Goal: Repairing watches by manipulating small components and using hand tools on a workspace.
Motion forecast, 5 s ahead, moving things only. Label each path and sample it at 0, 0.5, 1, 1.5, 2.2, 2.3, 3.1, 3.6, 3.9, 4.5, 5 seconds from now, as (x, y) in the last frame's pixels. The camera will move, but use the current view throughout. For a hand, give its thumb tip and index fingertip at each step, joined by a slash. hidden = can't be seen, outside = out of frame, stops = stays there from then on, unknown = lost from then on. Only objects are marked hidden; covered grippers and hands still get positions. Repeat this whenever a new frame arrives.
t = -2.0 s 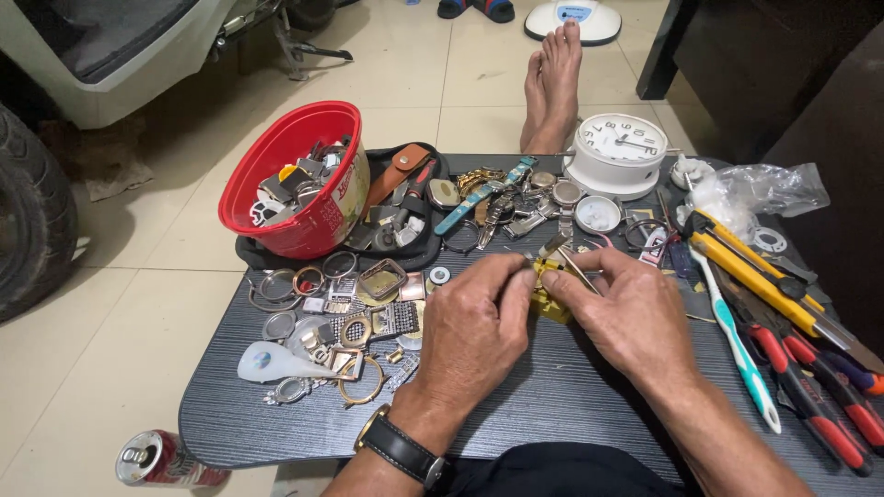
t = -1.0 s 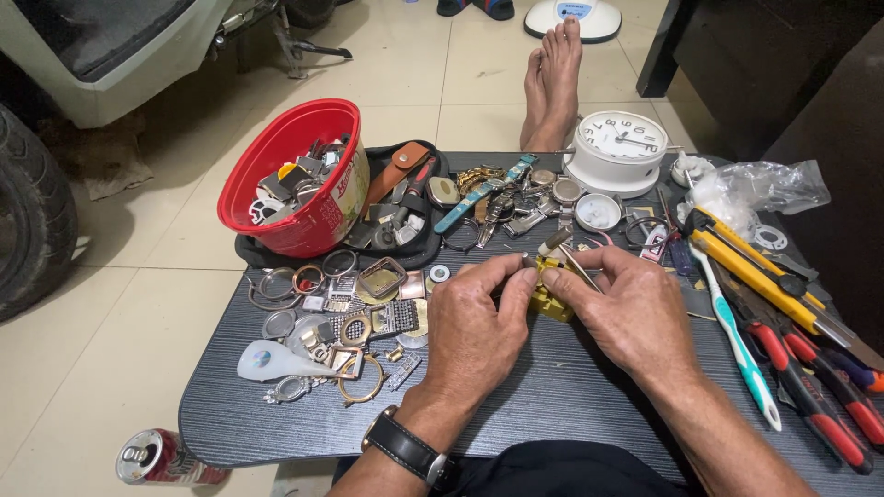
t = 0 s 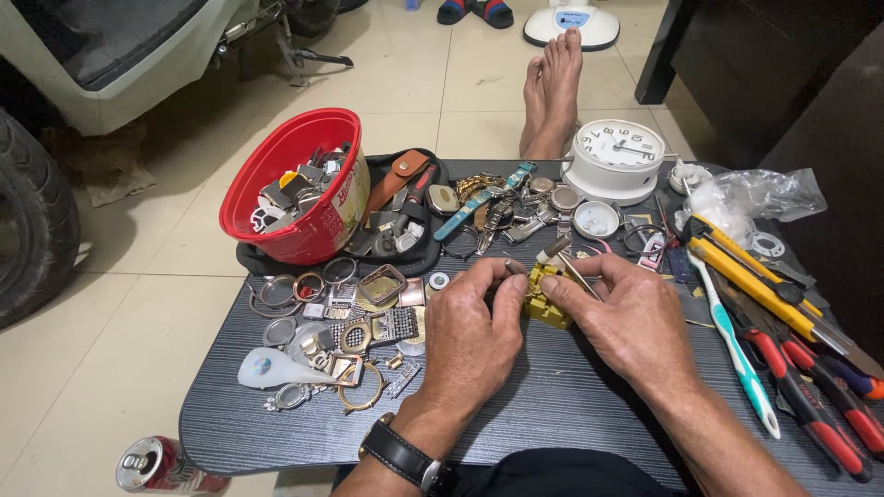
left hand: (517, 282)/(525, 282) (516, 281)/(522, 280) (513, 275)/(522, 277) (490, 282)/(491, 252) (511, 307)/(514, 299) (512, 304)/(514, 300) (486, 271)/(476, 213) (498, 269)/(504, 266) (495, 267)/(501, 265) (499, 265)/(507, 266) (513, 270)/(513, 273)
right hand: (551, 291)/(569, 276) (550, 291)/(567, 277) (549, 290)/(567, 278) (541, 288)/(572, 285) (543, 287)/(578, 301) (544, 286)/(578, 303) (547, 287)/(571, 292) stops

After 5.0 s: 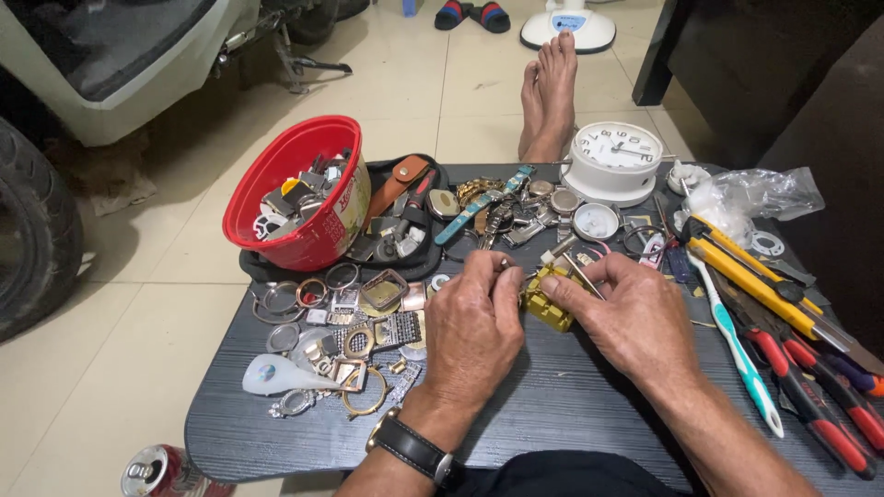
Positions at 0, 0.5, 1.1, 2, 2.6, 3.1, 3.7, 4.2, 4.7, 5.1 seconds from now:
thin metal pin punch: (507, 265) (514, 275) (519, 280) (511, 280) (507, 292) (511, 295) (509, 289) (507, 279) (504, 268) (508, 267)
gold metal-band wristwatch: (518, 295) (518, 296) hidden hidden (502, 295) (504, 299) (503, 298) (498, 293) (512, 300) (522, 298)
left hand: (512, 269)/(513, 273) (508, 266)/(504, 273) (517, 293)/(515, 278) (514, 287)/(514, 266) (515, 304)/(513, 291) (523, 308)/(527, 290) (510, 311)/(524, 279) (524, 286)/(519, 262) (495, 269)/(504, 256) (513, 274)/(521, 280)
right hand: (550, 288)/(576, 291) (550, 287)/(575, 292) (552, 283)/(574, 290) (559, 287)/(577, 288) (555, 287)/(572, 298) (552, 282)/(568, 283) (556, 280)/(567, 272) stops

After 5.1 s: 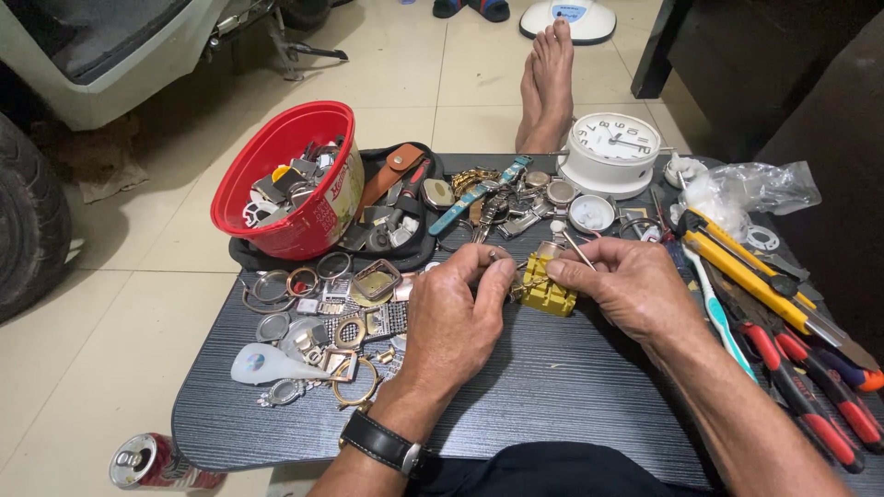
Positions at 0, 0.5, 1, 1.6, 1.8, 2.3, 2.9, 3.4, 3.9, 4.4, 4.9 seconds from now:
small watchmaker's hammer: (580, 253) (581, 252) (587, 251) (574, 227) (563, 250) (580, 228) (592, 220) (579, 270) (583, 274) (585, 255) (610, 269)
thin metal pin punch: (503, 260) (504, 258) (518, 259) (529, 261) (529, 263) (530, 261) (532, 261) (509, 266) (515, 267) hidden hidden
gold metal-band wristwatch: (517, 291) (518, 292) hidden hidden hidden hidden hidden (510, 292) (507, 287) (505, 282) (502, 276)
left hand: (507, 267)/(516, 273) (511, 266)/(517, 278) (520, 267)/(525, 276) (534, 275)/(532, 284) (534, 279)/(535, 285) (539, 282)/(539, 284) (541, 279)/(538, 283) (490, 249)/(483, 227) (507, 284)/(508, 279) (519, 282)/(527, 276) (492, 272)/(500, 261)
right hand: (550, 271)/(564, 264) (550, 271)/(564, 263) (554, 269)/(568, 267) (587, 250)/(579, 232) (578, 267)/(574, 256) (598, 256)/(593, 236) (602, 242)/(597, 235) (553, 285)/(568, 269) (544, 309)/(571, 261) (571, 268)/(556, 258) (575, 255)/(567, 252)

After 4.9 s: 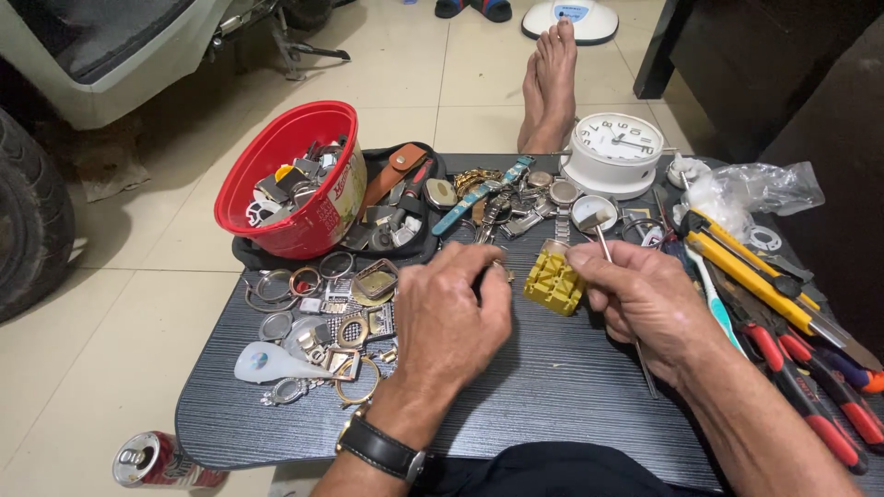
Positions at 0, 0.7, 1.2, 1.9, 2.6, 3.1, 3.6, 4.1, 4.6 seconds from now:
yellow watch band holder block: (554, 282) (550, 282) (550, 283) (571, 289) (557, 284) (558, 289) stops
small watchmaker's hammer: (612, 269) (602, 277) (606, 273) (620, 305) (612, 239) (605, 289) (589, 273) (593, 279) (607, 291)
gold metal-band wristwatch: (506, 276) (494, 274) (417, 289) stops
short gold watch band segment: hidden hidden hidden hidden hidden hidden (554, 276) (544, 263) (544, 261)
left hand: (494, 272)/(503, 261) (479, 289)/(477, 274) (507, 240)/(510, 245) (555, 266)/(568, 260) (520, 263)/(531, 257) (539, 265)/(550, 259) (533, 275)/(547, 263) (521, 269)/(538, 251) (530, 282)/(537, 252)
right hand: (577, 255)/(569, 253) (553, 283)/(565, 258) (561, 261)/(571, 249) (581, 245)/(568, 269) (579, 257)/(591, 253) (567, 248)/(544, 258) (557, 283)/(545, 265) (547, 284)/(556, 279) (559, 267)/(563, 256)

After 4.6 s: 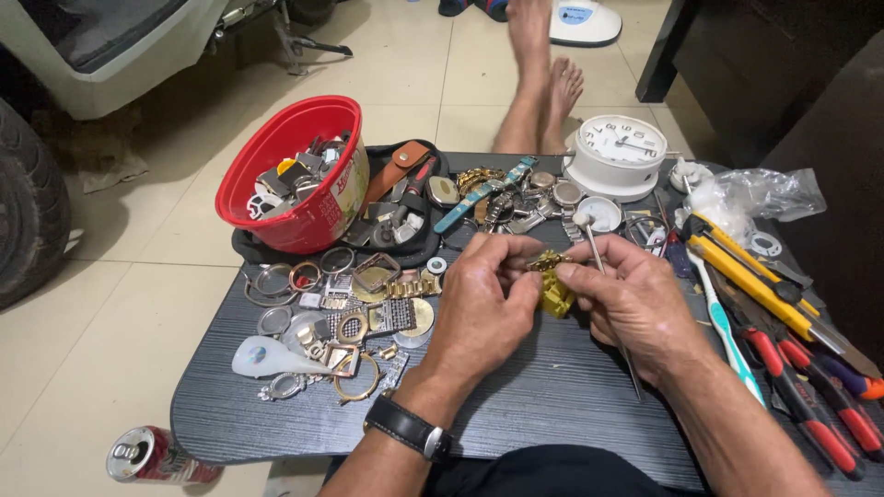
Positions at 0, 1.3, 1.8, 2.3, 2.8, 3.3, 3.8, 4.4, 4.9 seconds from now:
small watchmaker's hammer: (608, 293) (598, 282) stops
short gold watch band segment: (546, 261) (539, 272) (538, 277) (536, 277) (538, 274) (539, 273) (539, 274) (531, 272) (529, 274)
left hand: (531, 281)/(539, 252) (520, 284)/(530, 271) (512, 285)/(527, 270) (491, 263)/(482, 196) (517, 243)/(525, 238) (514, 249)/(520, 250) (518, 250)/(523, 252) (509, 245)/(514, 244) (511, 244)/(514, 244)
right hand: (560, 268)/(565, 257) (551, 266)/(558, 266) (563, 274)/(569, 262) (548, 274)/(573, 268) (554, 265)/(575, 269) (554, 266)/(576, 267) (553, 265)/(573, 268) (542, 265)/(573, 264) (540, 270)/(574, 263)

